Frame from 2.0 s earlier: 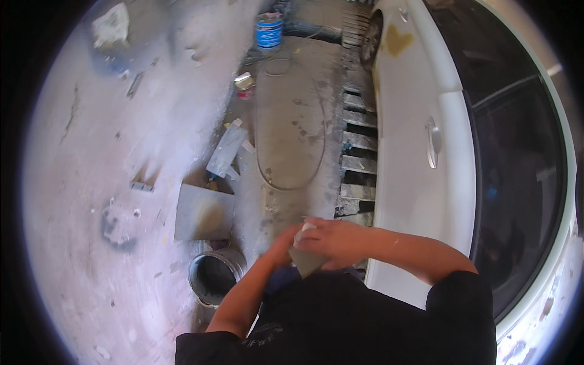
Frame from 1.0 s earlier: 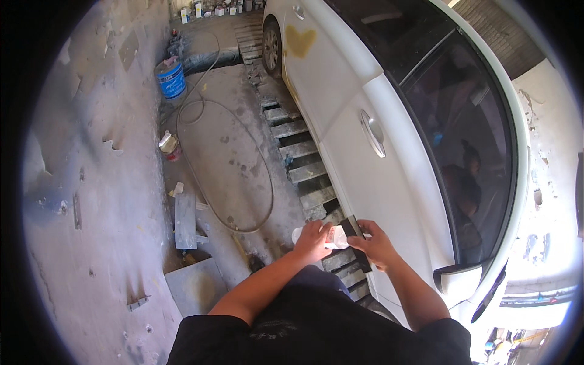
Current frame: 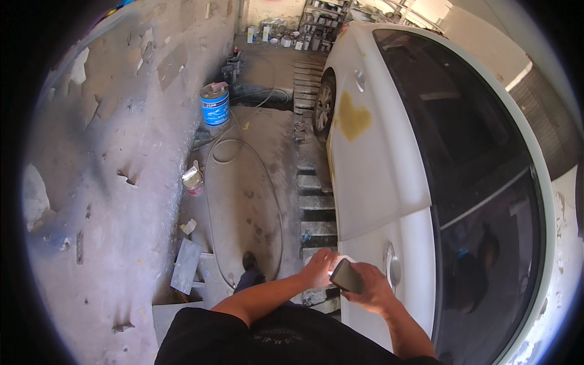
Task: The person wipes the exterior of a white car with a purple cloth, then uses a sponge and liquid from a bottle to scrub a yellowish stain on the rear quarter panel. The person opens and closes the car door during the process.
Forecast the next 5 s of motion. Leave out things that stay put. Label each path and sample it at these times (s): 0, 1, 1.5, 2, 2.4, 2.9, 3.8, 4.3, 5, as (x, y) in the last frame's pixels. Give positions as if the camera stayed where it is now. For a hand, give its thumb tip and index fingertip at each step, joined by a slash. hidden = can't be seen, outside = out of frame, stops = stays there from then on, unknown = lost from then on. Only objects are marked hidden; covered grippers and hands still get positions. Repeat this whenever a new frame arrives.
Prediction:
clear plastic bottle with white cap: (334, 266) (308, 103) (300, 63) (300, 51) (308, 40) (332, 25) (349, 15) (358, 20) (363, 29)
dark gray-green sanding sponge block: (348, 277) (301, 89) (292, 56) (302, 38) (322, 47) (323, 45) (299, 38) (331, 40) (336, 37)
left hand: (335, 276)/(338, 256) (304, 121)/(306, 128) (295, 62)/(304, 63) (299, 49)/(306, 51) (307, 37)/(311, 41) (330, 23)/(334, 27) (342, 17)/(349, 18) (352, 20)/(362, 22) (365, 25)/(364, 23)
right hand: (345, 294)/(352, 264) (299, 98)/(305, 84) (294, 64)/(295, 50) (298, 42)/(306, 36) (319, 45)/(327, 47) (324, 44)/(330, 48) (299, 36)/(301, 41) (331, 39)/(331, 39) (337, 37)/(336, 36)

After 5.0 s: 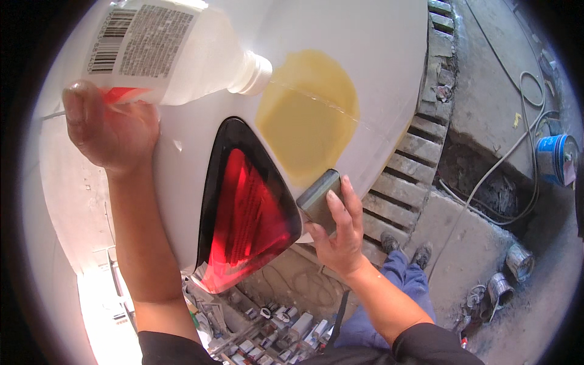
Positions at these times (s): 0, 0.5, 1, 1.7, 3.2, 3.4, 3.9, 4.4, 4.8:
clear plastic bottle with white cap: (160, 47) (149, 49) (145, 53) (137, 47) (136, 55) (127, 56) (135, 56) (130, 60) (136, 64)
dark gray-green sanding sponge block: (322, 203) (311, 160) (319, 188) (319, 164) (311, 73) (306, 80) (295, 124) (332, 38) (324, 46)
left hand: (123, 77)/(110, 72) (118, 73)/(92, 71) (124, 69)/(101, 78) (109, 80)/(98, 79) (123, 108)/(106, 88) (119, 112)/(105, 87) (112, 123)/(106, 87) (101, 129)/(102, 83) (95, 120)/(109, 69)
right hand: (307, 215)/(330, 186) (296, 191)/(324, 153) (302, 201)/(326, 168) (303, 185)/(324, 146) (302, 113)/(304, 52) (300, 122)/(304, 60) (295, 136)/(308, 78) (310, 73)/(331, 20) (307, 76)/(322, 24)

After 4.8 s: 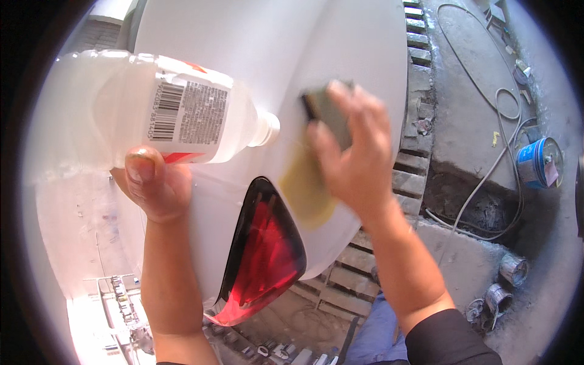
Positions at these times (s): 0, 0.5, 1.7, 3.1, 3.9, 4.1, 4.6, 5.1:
clear plastic bottle with white cap: (164, 111) (160, 112) (172, 122) (165, 125) (180, 131) (185, 128) (195, 132) (196, 131)
dark gray-green sanding sponge block: (328, 115) (323, 125) (335, 165) (351, 176) (348, 188) (338, 109) (342, 146) (343, 199)
left hand: (124, 159)/(134, 109) (121, 162)/(135, 91) (135, 168)/(136, 101) (119, 182)/(130, 79) (155, 183)/(139, 72) (165, 188)/(142, 69) (186, 184)/(151, 64) (179, 171)/(157, 66)
right hand: (314, 139)/(328, 96) (312, 148)/(324, 103) (328, 180)/(342, 137) (338, 193)/(356, 155) (335, 203)/(359, 167) (328, 147)/(357, 101) (330, 170)/(362, 131) (331, 206)/(361, 173)

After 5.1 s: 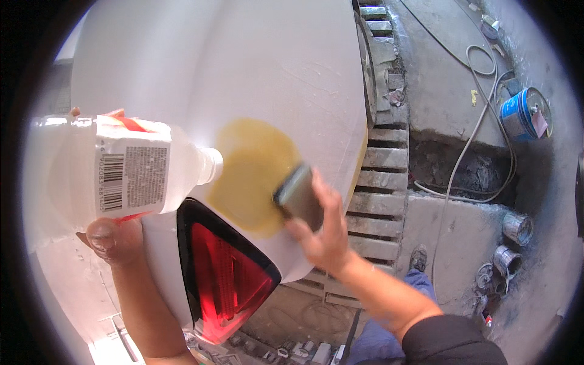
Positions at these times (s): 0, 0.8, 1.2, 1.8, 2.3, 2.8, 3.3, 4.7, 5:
clear plastic bottle with white cap: (117, 170) (118, 145) (121, 126) (116, 126) (123, 130) (132, 141) (128, 129) (140, 120) (137, 122)
dark gray-green sanding sponge block: (299, 196) (281, 151) (286, 144) (286, 176) (311, 139) (301, 214) (293, 217) (283, 233) (279, 233)
left hand: (98, 218)/(81, 118) (73, 195)/(85, 151) (82, 175)/(87, 155) (80, 159)/(90, 140) (82, 166)/(94, 118) (81, 192)/(96, 106) (115, 155)/(93, 136) (111, 142)/(93, 117) (108, 146)/(86, 120)
right hand: (289, 206)/(314, 163) (272, 168)/(302, 125) (275, 165)/(307, 125) (277, 195)/(307, 156) (295, 171)/(326, 134) (290, 223)/(315, 189) (283, 238)/(307, 203) (273, 254)/(284, 222) (272, 254)/(283, 223)

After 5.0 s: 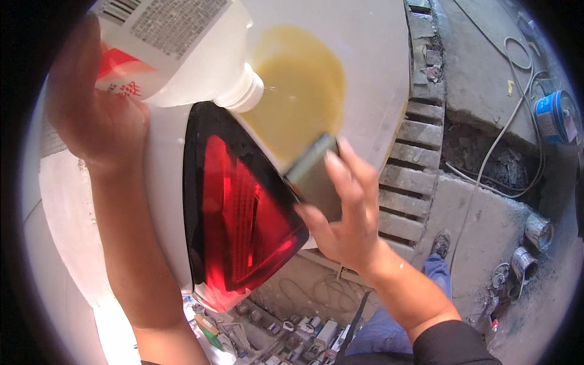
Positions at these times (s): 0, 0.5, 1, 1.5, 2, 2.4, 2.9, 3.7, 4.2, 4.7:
clear plastic bottle with white cap: (160, 38) (159, 43) (148, 43) (140, 47) (140, 41) (138, 44) (133, 45) (118, 71) (110, 81) (128, 72)
dark gray-green sanding sponge block: (317, 178) (326, 154) (327, 190) (357, 96) (336, 154) (337, 146) (351, 115) (332, 77) (289, 50) (351, 101)
left hand: (121, 65)/(103, 33) (131, 60)/(111, 29) (132, 70)/(105, 50) (121, 84)/(104, 72) (83, 83)/(104, 45) (76, 89)/(104, 65) (74, 108)/(94, 58) (63, 145)/(74, 86) (72, 158)/(84, 94) (68, 155)/(86, 83)
right hand: (303, 207)/(325, 163) (308, 190)/(340, 139) (315, 202)/(344, 159) (336, 135)/(371, 89) (324, 173)/(357, 125) (330, 160)/(360, 113) (336, 132)/(361, 74) (327, 117)/(339, 51) (304, 104)/(307, 30) (337, 130)/(352, 71)

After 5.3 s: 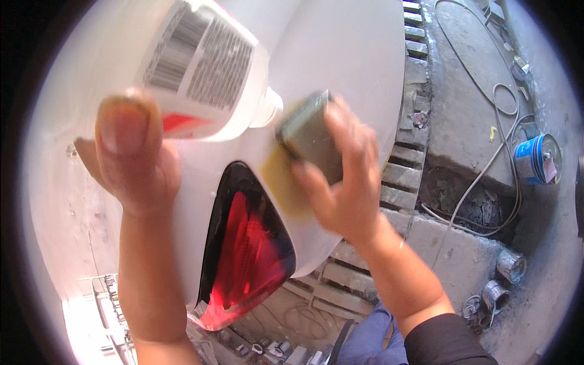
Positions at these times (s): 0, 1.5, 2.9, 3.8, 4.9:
clear plastic bottle with white cap: (182, 68) (166, 74) (178, 64) (169, 68) (182, 64)
dark gray-green sanding sponge block: (311, 137) (285, 154) (314, 177) (326, 125) (320, 216)
left hand: (139, 124)/(114, 91) (128, 100)/(122, 66) (146, 88)/(107, 60) (151, 75)/(120, 50) (150, 73)/(130, 41)
right hand: (304, 174)/(330, 122) (283, 193)/(303, 133) (304, 194)/(330, 150) (315, 159)/(333, 123) (309, 232)/(320, 211)

